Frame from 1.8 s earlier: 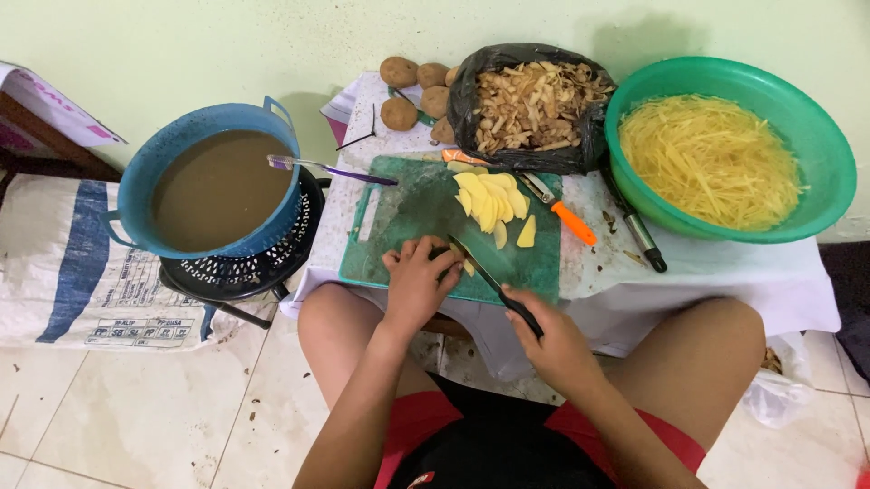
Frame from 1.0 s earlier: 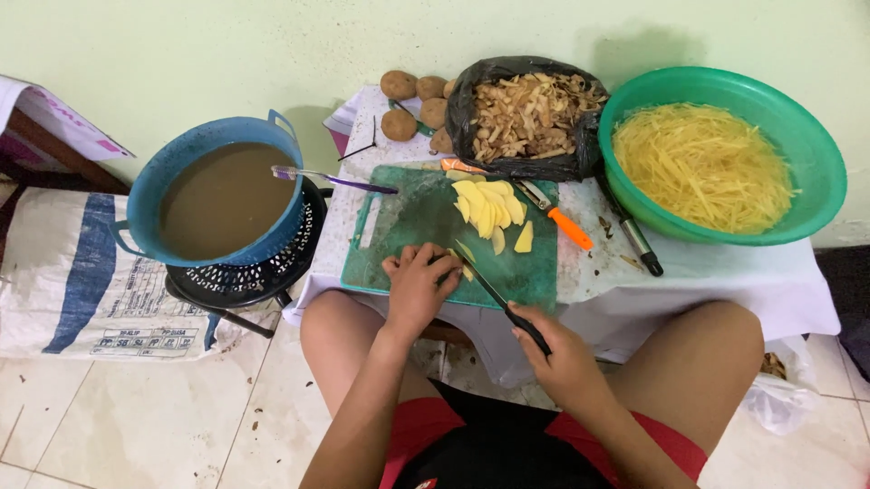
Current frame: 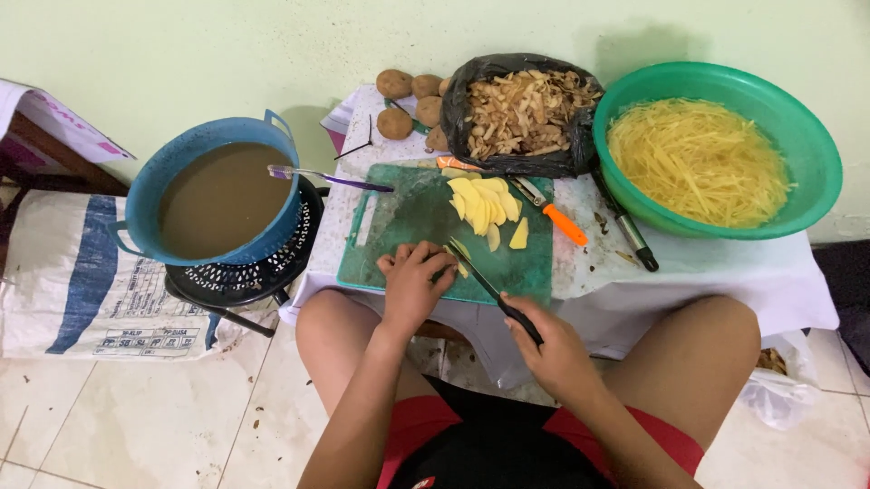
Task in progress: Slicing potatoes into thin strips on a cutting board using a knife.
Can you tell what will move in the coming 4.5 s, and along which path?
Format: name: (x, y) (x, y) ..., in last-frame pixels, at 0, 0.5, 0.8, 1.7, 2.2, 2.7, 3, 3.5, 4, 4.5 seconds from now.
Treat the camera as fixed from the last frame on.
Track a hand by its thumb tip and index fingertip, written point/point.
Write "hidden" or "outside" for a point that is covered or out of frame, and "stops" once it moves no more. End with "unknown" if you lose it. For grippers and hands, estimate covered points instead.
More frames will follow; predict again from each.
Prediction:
black-handled kitchen knife: (495, 295) (478, 282) (501, 310) (482, 289) (494, 297) (477, 290) (489, 302) (493, 299) (477, 283) (503, 303)
right hand: (517, 324)/(506, 297) (495, 304)/(488, 286) (518, 350)/(514, 319) (497, 325)/(495, 297) (511, 335)/(506, 305) (495, 318)/(489, 293) (504, 341)/(500, 309) (511, 338)/(505, 307) (496, 310)/(490, 290) (525, 330)/(514, 304)

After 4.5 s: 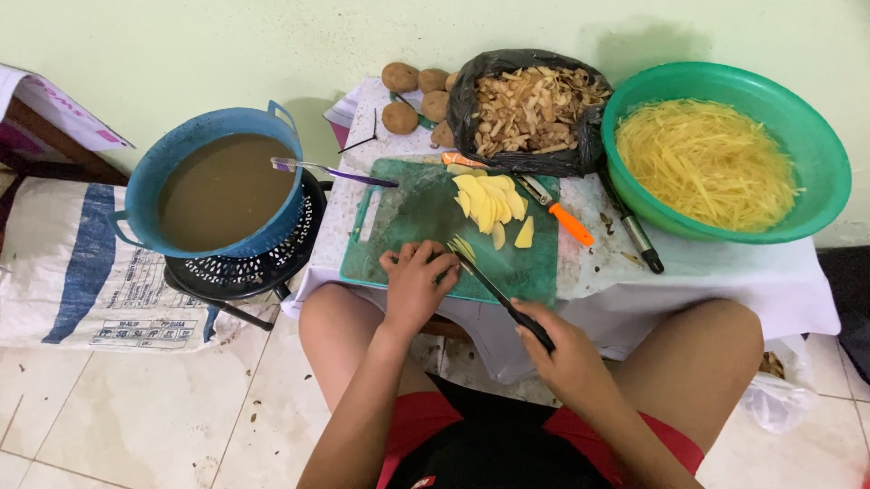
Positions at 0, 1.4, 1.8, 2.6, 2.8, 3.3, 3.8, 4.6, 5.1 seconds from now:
black-handled kitchen knife: (504, 302) (504, 302) (521, 288) (569, 281) (673, 211) (712, 213) (620, 234) (518, 295) (491, 283)
potato slice cut into strips: (464, 253) (464, 251) (463, 253) (537, 242) (639, 141) hidden hidden hidden hidden
wedge-shaped potato slice: (525, 235) (525, 235) (525, 235) (525, 235) (525, 235) (525, 235) (525, 235) (456, 257) (457, 257)
left hand: (456, 263)/(458, 264) (454, 268)/(456, 260) (455, 262)/(457, 263) (459, 270)/(452, 255) (460, 269)/(451, 253) (457, 271)/(450, 256) (506, 262)/(512, 251) (444, 246)/(447, 240) (452, 259)/(452, 247)
right hand: (526, 329)/(516, 302) (522, 342)/(519, 312) (547, 313)/(542, 296) (604, 309)/(584, 286) (698, 246)/(702, 223) (752, 245)/(736, 218) (626, 263)/(625, 234) (538, 332)/(529, 297) (505, 323)/(503, 286)

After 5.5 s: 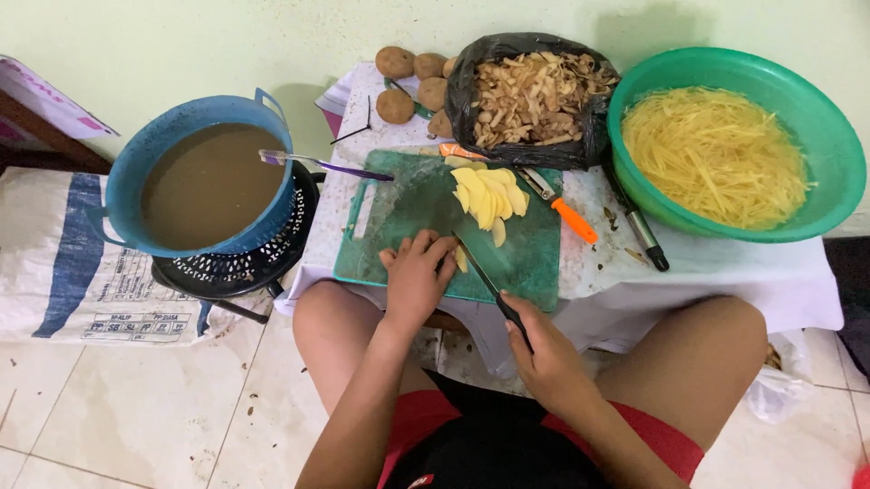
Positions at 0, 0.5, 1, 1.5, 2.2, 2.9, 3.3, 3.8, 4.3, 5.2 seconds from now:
black-handled kitchen knife: (495, 292) (503, 304) (496, 294) (509, 312) (484, 280) (496, 292) (493, 294) (505, 313) (496, 299) (501, 301)
right hand: (508, 333)/(505, 297) (517, 347)/(513, 312) (508, 331)/(505, 297) (523, 351)/(520, 317) (497, 317)/(496, 284) (510, 332)/(508, 300) (507, 332)/(503, 298) (521, 355)/(517, 319) (511, 338)/(506, 302) (515, 341)/(511, 305)

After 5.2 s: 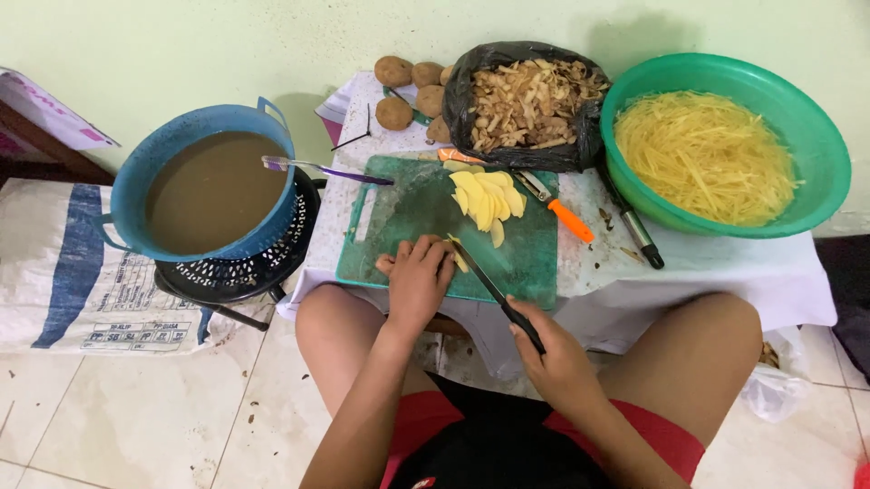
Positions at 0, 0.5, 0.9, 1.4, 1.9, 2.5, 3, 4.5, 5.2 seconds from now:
black-handled kitchen knife: (502, 300) (486, 287) (501, 310) (490, 292) (477, 276) (490, 288) (473, 274) (500, 312) (488, 294)
right hand: (516, 339)/(511, 304) (502, 330)/(501, 295) (516, 349)/(515, 317) (509, 332)/(502, 298) (496, 308)/(489, 281) (506, 329)/(503, 295) (490, 313)/(489, 285) (516, 354)/(514, 321) (508, 335)/(502, 300)

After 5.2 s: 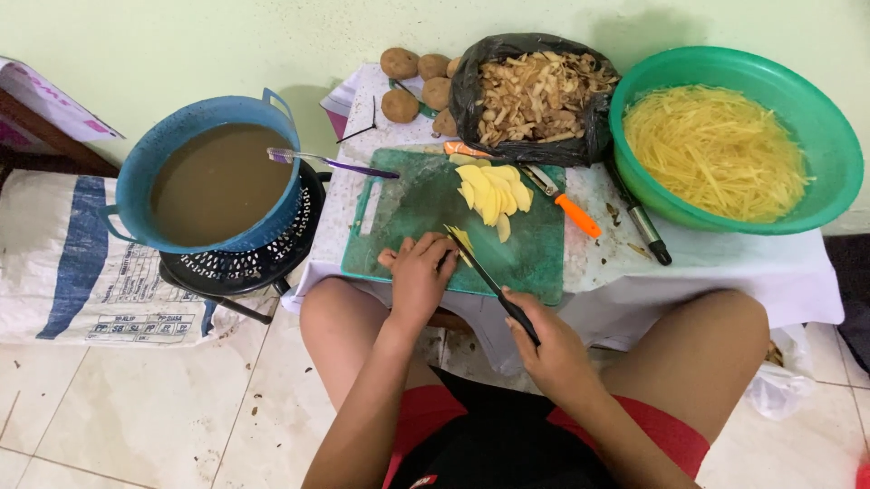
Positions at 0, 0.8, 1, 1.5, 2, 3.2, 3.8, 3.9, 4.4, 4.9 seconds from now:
black-handled kitchen knife: (493, 288) (509, 305) (501, 289) (502, 292) (486, 278) (480, 270) (503, 296) (501, 296) (478, 273) (519, 314)
right hand: (513, 329)/(508, 295) (525, 344)/(521, 310) (520, 332)/(516, 296) (519, 333)/(515, 298) (506, 311)/(500, 285) (497, 311)/(495, 278) (522, 338)/(514, 301) (518, 336)/(513, 302) (497, 307)/(491, 278) (539, 356)/(531, 321)

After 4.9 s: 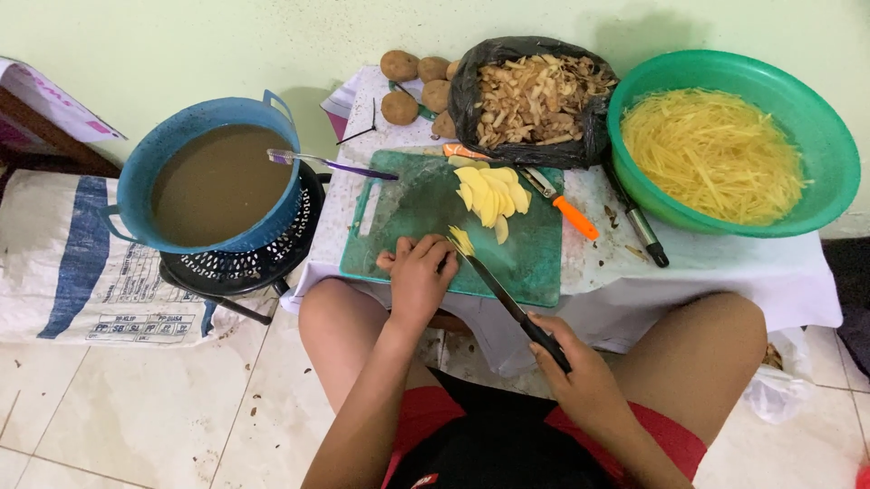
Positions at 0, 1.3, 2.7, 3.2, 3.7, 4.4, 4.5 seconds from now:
black-handled kitchen knife: (518, 314) (509, 298) (529, 282) (555, 290) (570, 259) (537, 267) (539, 268)
wedge-shaped potato slice: (462, 242) (457, 239) (460, 247) (490, 236) (486, 236) (469, 244) (469, 244)
left hand: (452, 256)/(451, 248) (472, 271)/(468, 246) (440, 249)/(456, 248) (456, 249)/(452, 242) (465, 253)/(459, 248) (458, 249)/(460, 248) (457, 248)/(462, 244)
right hand: (538, 355)/(531, 320) (530, 345)/(513, 311) (560, 290)/(546, 280) (592, 299)/(574, 287) (605, 269)/(591, 256) (568, 272)/(555, 262) (571, 273)/(555, 263)

